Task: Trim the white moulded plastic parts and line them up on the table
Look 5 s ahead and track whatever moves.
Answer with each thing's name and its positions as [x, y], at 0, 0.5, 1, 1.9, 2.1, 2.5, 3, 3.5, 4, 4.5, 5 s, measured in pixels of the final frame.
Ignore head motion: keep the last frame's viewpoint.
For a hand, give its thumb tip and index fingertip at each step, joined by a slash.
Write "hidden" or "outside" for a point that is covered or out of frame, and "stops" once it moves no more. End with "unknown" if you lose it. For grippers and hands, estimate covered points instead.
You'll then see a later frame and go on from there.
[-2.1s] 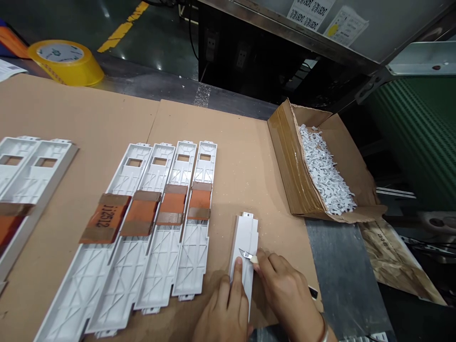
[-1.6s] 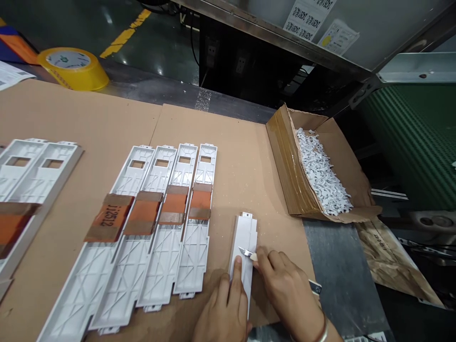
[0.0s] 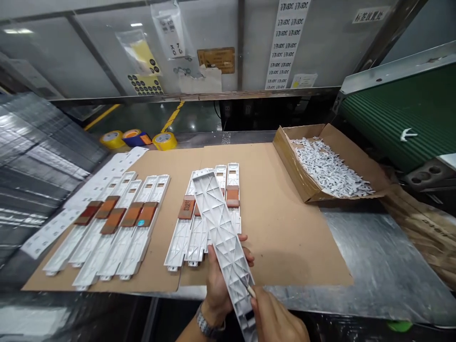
white ribbed plastic panel: [227, 255] [217, 254] [214, 254] [217, 253] [228, 269] outside outside outside outside outside [216, 322]
trimming knife: [255, 300] [241, 302] [238, 306] [239, 306] [271, 298] [290, 311] [288, 322] [286, 319] [286, 322] [286, 321] [283, 317]
left hand: [212, 242]/[244, 238] [205, 258]/[236, 245] [204, 260]/[233, 245] [207, 257]/[236, 245] [222, 246]/[244, 247] [244, 293]/outside [244, 309]/outside [238, 305]/outside [243, 308]/outside [241, 304]/outside unknown
right hand: [254, 303]/[248, 289] [251, 306]/[243, 291] [250, 311]/[240, 297] [249, 311]/[241, 299] [274, 305]/[260, 292] [269, 314]/[275, 332] [263, 322]/[269, 340] [262, 319]/[266, 337] [262, 323]/[262, 333] [262, 320]/[260, 328] [256, 321]/[256, 325]

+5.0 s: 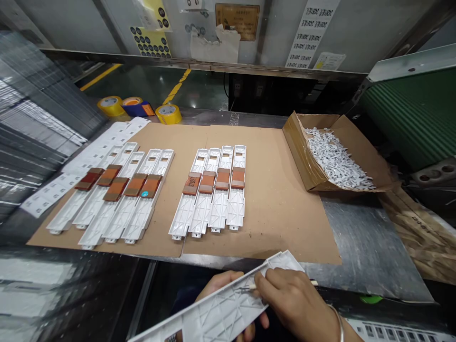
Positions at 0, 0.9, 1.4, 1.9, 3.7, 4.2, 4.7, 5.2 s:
white ribbed plastic panel: [223, 283] [231, 222] [162, 216] [163, 222] hidden [187, 236] [199, 236] [188, 228]
trimming knife: [278, 285] [284, 229] [286, 212] stops
orange block with black numbers: [192, 183] [192, 183] [192, 183] [189, 184] [197, 250] [183, 259] [193, 260] [182, 242]
right hand: [260, 285]/[258, 288] [277, 210]/[275, 203] [208, 187]/[207, 174] [190, 192]/[192, 179] [194, 257]/[209, 221] [199, 266]/[189, 229] [208, 226]/[220, 204] [194, 206]/[198, 200]

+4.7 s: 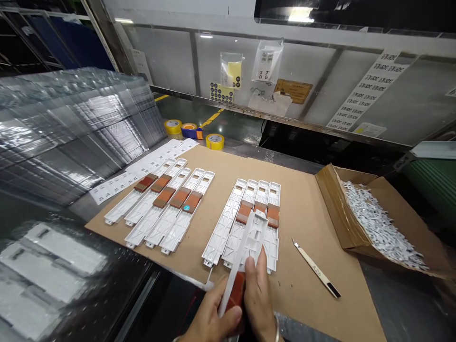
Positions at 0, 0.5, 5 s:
white ribbed plastic panel: [241, 271] [233, 260] [199, 207]
orange block with black numbers: [236, 296] [229, 274] hidden
left hand: [237, 303]/[242, 271] [228, 283]/[232, 257] unknown
right hand: [250, 262]/[259, 241] [240, 238]/[239, 232] outside

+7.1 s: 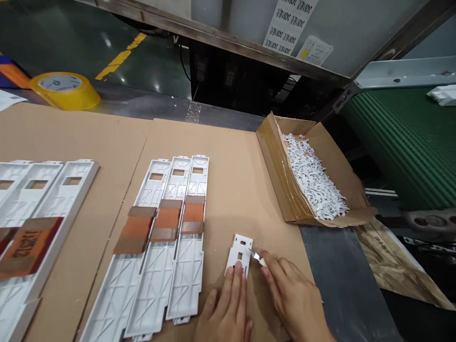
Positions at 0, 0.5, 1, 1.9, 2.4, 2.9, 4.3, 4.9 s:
trimming knife: [274, 272] [278, 270] [276, 266] [283, 267] [284, 261] [281, 248] [278, 264] [278, 265]
right hand: [268, 269]/[259, 253] [262, 267]/[256, 256] [260, 264]/[254, 256] [262, 265]/[259, 255] [262, 263]/[258, 253] [264, 254]/[259, 246] [262, 260]/[263, 270] [260, 260]/[263, 270]

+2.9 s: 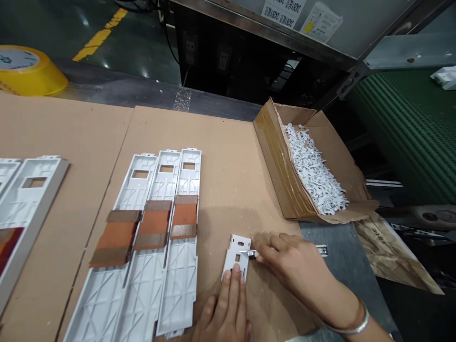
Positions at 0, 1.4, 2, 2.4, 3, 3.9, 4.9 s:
trimming knife: [284, 252] [281, 273] [281, 273] [283, 274] [284, 265] [283, 270] [285, 276]
right hand: [263, 254]/[258, 246] [262, 263]/[262, 272] [260, 263]/[263, 271] [260, 264]/[264, 268] [258, 257]/[265, 264] [260, 262]/[265, 269] [264, 267]/[267, 275]

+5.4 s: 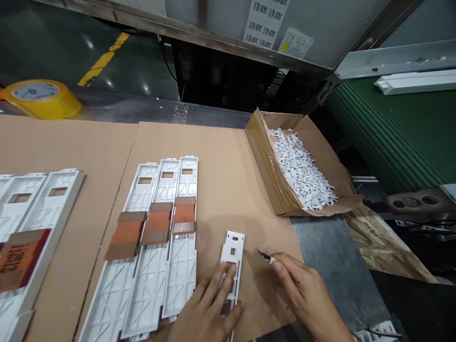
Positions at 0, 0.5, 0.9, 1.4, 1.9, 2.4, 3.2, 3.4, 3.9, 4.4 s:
trimming knife: [289, 273] [404, 290] [279, 279] [267, 261] [267, 257] [266, 255] [270, 253] [271, 251] [269, 245] [267, 237]
white slotted plastic strip: [228, 290] [240, 275] [224, 287] [227, 281] stops
left hand: [238, 313]/[244, 296] [228, 305]/[241, 272] [233, 315]/[230, 293] [230, 296]/[230, 295] [230, 295]/[229, 297] [230, 294]/[230, 298] [229, 291]/[230, 297] [227, 292]/[231, 297] [227, 293]/[230, 299] [226, 297]/[230, 301]
right hand: [275, 263]/[271, 275] [390, 282]/[366, 272] [262, 269]/[258, 269] [246, 253]/[251, 261] [246, 251]/[252, 257] [246, 250]/[252, 257] [247, 249]/[254, 252] [247, 249]/[253, 250] [247, 246]/[253, 248] [247, 239]/[254, 242]

